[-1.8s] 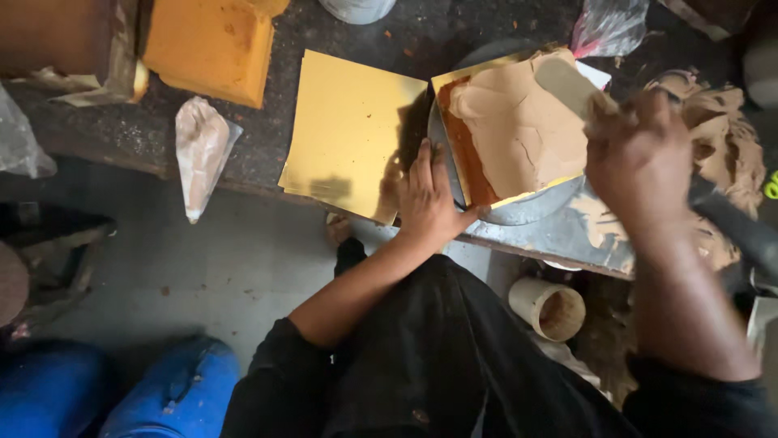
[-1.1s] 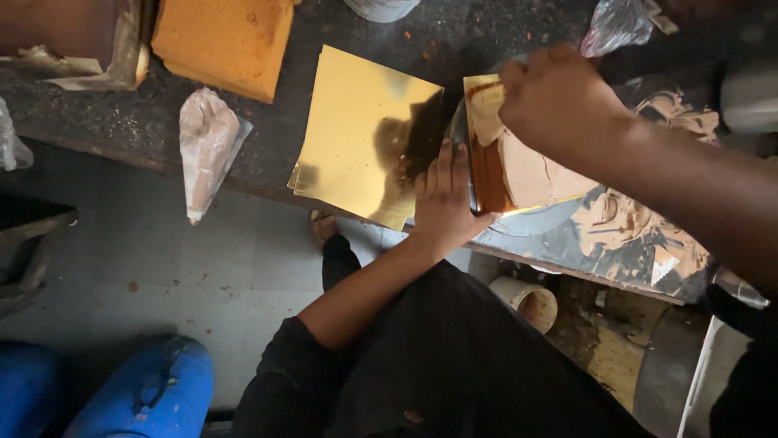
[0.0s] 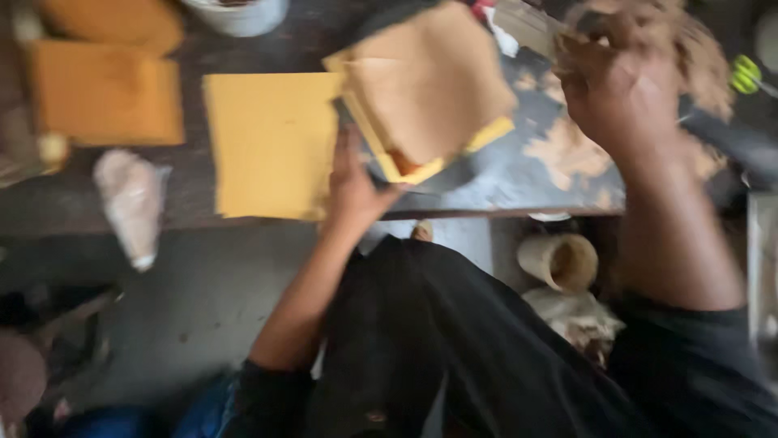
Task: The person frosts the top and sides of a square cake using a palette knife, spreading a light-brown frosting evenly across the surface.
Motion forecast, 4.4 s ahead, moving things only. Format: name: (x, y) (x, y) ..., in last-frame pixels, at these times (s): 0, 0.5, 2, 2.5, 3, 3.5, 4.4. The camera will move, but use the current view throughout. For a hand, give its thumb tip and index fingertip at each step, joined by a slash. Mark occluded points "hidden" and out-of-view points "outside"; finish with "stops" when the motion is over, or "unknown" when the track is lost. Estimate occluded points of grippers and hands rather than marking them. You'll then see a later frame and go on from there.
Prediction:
metal palette knife: (545, 36) (583, 170) (381, 147) (387, 170) (359, 64) (360, 56) hidden
square frosted cake on gold board: (423, 92) (437, 91) (391, 106) (391, 106) (391, 106) (391, 106) (403, 112)
round grey cake turntable: (421, 102) (439, 102) (405, 115) (405, 115) (405, 115) (405, 115) (409, 130)
left hand: (407, 184)/(350, 125) (395, 187)/(340, 126) (406, 195)/(352, 124) (403, 197)/(354, 123) (399, 198)/(354, 124) (400, 199)/(357, 124) (368, 191)/(331, 117)
right hand: (571, 81)/(577, 58) (583, 197)/(583, 189) (423, 153)/(421, 145) (426, 162)/(421, 153) (395, 66)/(394, 56) (395, 53)/(398, 50) (462, 48)/(457, 42)

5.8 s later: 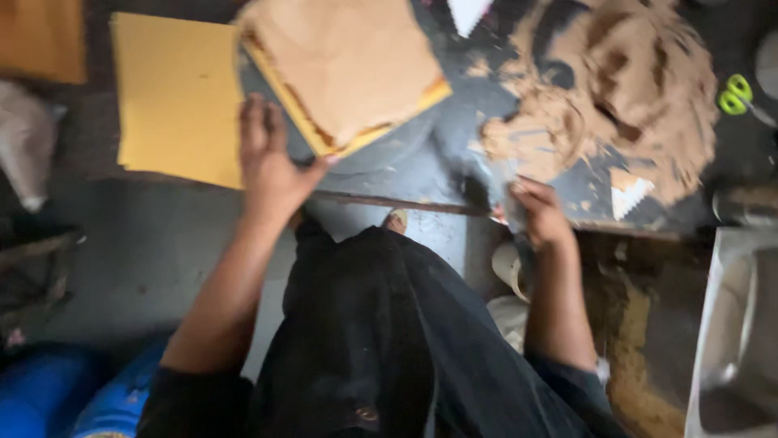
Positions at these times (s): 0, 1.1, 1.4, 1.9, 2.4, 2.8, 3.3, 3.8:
metal palette knife: (507, 185) (281, 44) (291, 83) (328, 22) (535, 160) (500, 204) (363, 149) (320, 137)
square frosted cake on gold board: (345, 58) (365, 78) (365, 78) (365, 78) (357, 71) (349, 77) (368, 82) (364, 88)
round grey cake turntable: (345, 75) (360, 85) (360, 85) (360, 85) (353, 82) (344, 90) (376, 94) (374, 101)
left hand: (333, 157)/(270, 106) (337, 157)/(284, 92) (336, 160)/(289, 88) (337, 166)/(292, 98) (331, 161)/(276, 102) (327, 160)/(267, 106) (343, 177)/(291, 110) (343, 183)/(300, 113)
right hand: (514, 192)/(505, 187) (313, 38)/(321, 35) (315, 67)/(309, 68) (378, 35)/(368, 25) (542, 187)/(545, 172) (507, 199)/(496, 196) (400, 186)/(394, 165) (354, 143)/(364, 138)

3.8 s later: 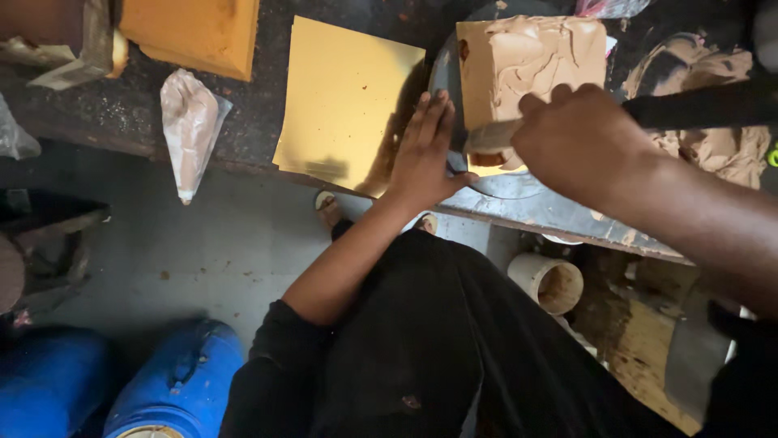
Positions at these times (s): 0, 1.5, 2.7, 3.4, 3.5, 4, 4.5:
metal palette knife: (503, 135) (495, 17) (714, 113) (637, 191) (626, 191) (587, 176) (639, 91)
square frosted cake on gold board: (535, 90) (535, 90) (571, 105) (556, 103) (553, 108) (554, 104) (549, 116)
round grey cake turntable: (523, 105) (523, 105) (546, 110) (535, 104) stops
left hand: (471, 179)/(448, 105) (474, 172)/(448, 99) (470, 170)/(469, 141) (485, 192)/(480, 154) (485, 191)/(479, 154) (504, 194)/(477, 148) (499, 196)/(468, 135)
right hand: (550, 146)/(556, 141) (544, 22)/(544, 10) (729, 162)/(740, 159) (631, 208)/(634, 201) (627, 205)/(624, 200) (598, 211)/(592, 206) (640, 124)/(634, 111)

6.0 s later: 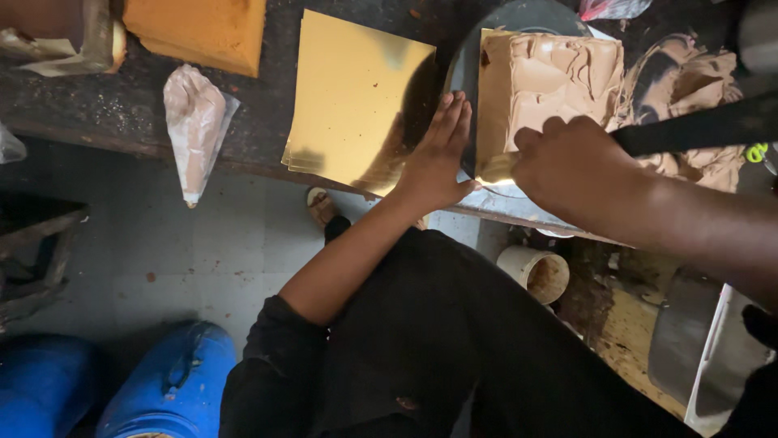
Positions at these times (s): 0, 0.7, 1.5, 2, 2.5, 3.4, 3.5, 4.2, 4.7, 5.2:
metal palette knife: (504, 167) (517, 107) (515, 93) (509, 170) (576, 179) (636, 188) (628, 179) (557, 152) (624, 95) (496, 81)
square frosted cake on gold board: (552, 105) (552, 105) (552, 105) (552, 105) (547, 108) (536, 105) (527, 107) (555, 113) stops
round grey cake turntable: (540, 100) (540, 100) (540, 100) (540, 100) (531, 105) (526, 101) (519, 103) (543, 105) stops
left hand: (477, 185)/(464, 105) (475, 184)/(464, 105) (477, 183)/(464, 104) (476, 185)/(464, 106) (449, 149)/(434, 83) (459, 190)/(449, 136) (455, 189)/(438, 129) (497, 209)/(473, 131) (486, 211)/(474, 145) (491, 206)/(474, 138)
right hand: (556, 172)/(509, 153) (567, 102)/(561, 94) (570, 101)/(574, 92) (562, 177)/(532, 161) unknown

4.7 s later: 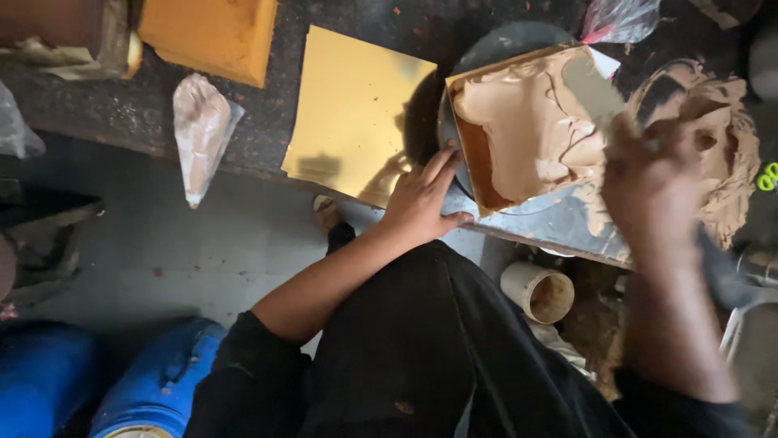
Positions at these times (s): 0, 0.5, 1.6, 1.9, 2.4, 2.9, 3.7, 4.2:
metal palette knife: (602, 103) (469, 85) (655, 94) (672, 175) (633, 193) (613, 216) (606, 155) (469, 158)
square frosted cake on gold board: (530, 127) (533, 123) (533, 123) (533, 123) (533, 123) (533, 123) (519, 122) (504, 114)
round grey cake turntable: (528, 119) (528, 119) (528, 119) (528, 119) (528, 119) (528, 119) (515, 120) (508, 117)
left hand: (467, 220)/(456, 152) (474, 215)/(455, 145) (410, 201)/(374, 142) (456, 222)/(439, 166) (524, 237)/(516, 192) (398, 147)/(406, 154) (449, 195)/(446, 169) (462, 199)/(466, 172)
right hand: (602, 141)/(598, 120) (523, 90)/(526, 82) (701, 137)/(693, 122) (665, 203)/(678, 194) (625, 200)/(634, 189) (622, 233)/(607, 238) (612, 194)/(608, 189) (529, 183)/(524, 172)

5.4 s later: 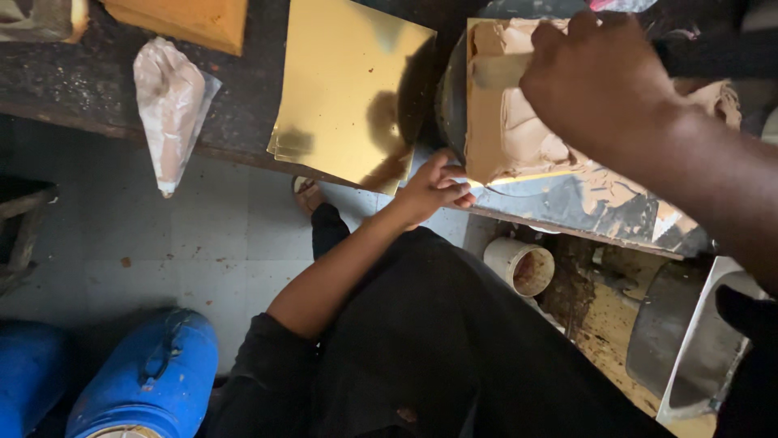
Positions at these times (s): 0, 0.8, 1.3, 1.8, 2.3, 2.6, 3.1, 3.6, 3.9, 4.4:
metal palette knife: (513, 71) (501, 22) (500, 135) (505, 175) (506, 146) (501, 164) (537, 173) (499, 67) (507, 102) (528, 175)
square frosted cake on gold board: (530, 102) (530, 102) (530, 102) (530, 102) (554, 91) (554, 96) (556, 101) (534, 108) (541, 97) (549, 96)
round grey cake turntable: (525, 102) (525, 102) (525, 102) (525, 102) (542, 98) (544, 105) (551, 106) (539, 107) (544, 100) (546, 103)
left hand: (465, 186)/(464, 165) (465, 182)/(465, 155) (463, 182)/(461, 158) (462, 188)/(463, 152) (459, 191)/(469, 152) (457, 185)/(464, 145) (448, 157)/(443, 121) (465, 180)/(469, 158) (465, 175)/(468, 155) (454, 166)/(462, 130)
right hand: (587, 90)/(588, 72) (557, 30)/(557, 24) (557, 139)/(553, 132) (563, 185)/(562, 183) (574, 141)/(580, 134) (567, 175)/(563, 173) (597, 180)/(588, 176) (561, 64)/(566, 46) (572, 95)/(571, 89) (583, 184)/(586, 181)

